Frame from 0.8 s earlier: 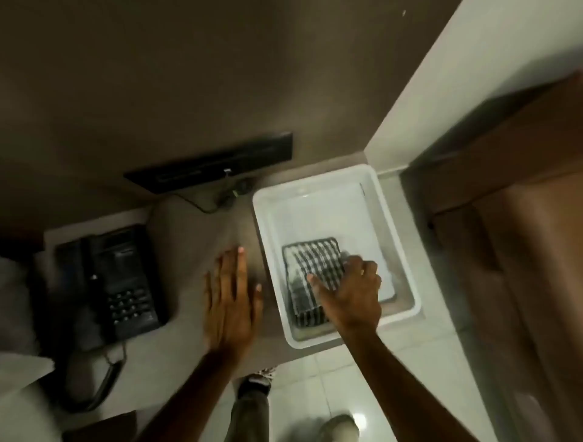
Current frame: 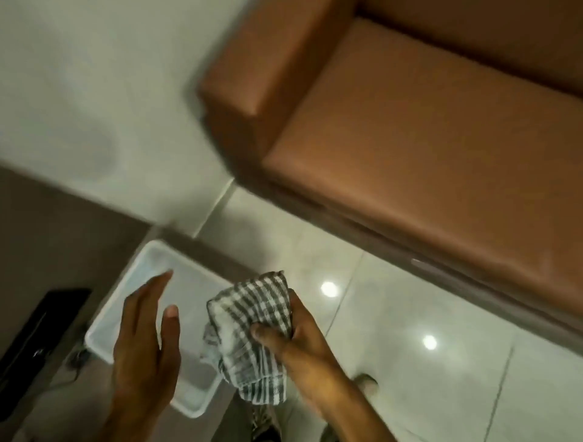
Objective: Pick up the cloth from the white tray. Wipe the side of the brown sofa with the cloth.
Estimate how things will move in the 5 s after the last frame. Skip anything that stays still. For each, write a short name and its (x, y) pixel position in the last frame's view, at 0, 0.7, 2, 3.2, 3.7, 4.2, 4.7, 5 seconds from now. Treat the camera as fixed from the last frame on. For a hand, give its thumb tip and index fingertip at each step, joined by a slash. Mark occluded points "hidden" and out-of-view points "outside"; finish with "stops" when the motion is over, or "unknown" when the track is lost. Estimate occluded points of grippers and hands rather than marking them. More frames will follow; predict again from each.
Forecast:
black and white checkered cloth: (251, 335) outside (451, 277) (511, 316) (577, 340) outside (509, 304) (448, 284)
left hand: (168, 302)/(168, 279) outside (544, 303)/outside outside outside outside outside outside
right hand: (251, 333)/(257, 294) outside (462, 283)/(445, 280) (524, 323)/(502, 318) outside/(567, 344) outside (516, 304)/(504, 304) (440, 295)/(440, 280)

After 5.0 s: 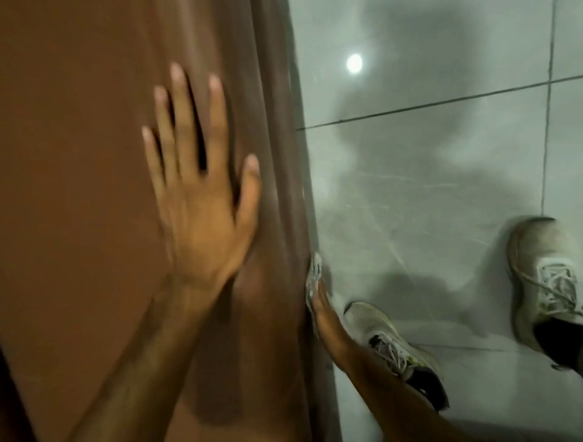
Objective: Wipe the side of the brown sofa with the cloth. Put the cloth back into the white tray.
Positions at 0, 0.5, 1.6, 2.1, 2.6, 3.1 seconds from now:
black and white checkered cloth: (313, 281) (321, 352) (321, 424) outside outside outside
left hand: (248, 154)/(206, 89) (269, 319)/(232, 273) (272, 315)/(241, 269) outside outside outside
right hand: (335, 296)/(315, 289) (326, 340)/(316, 329) (320, 406)/(312, 397) outside outside outside

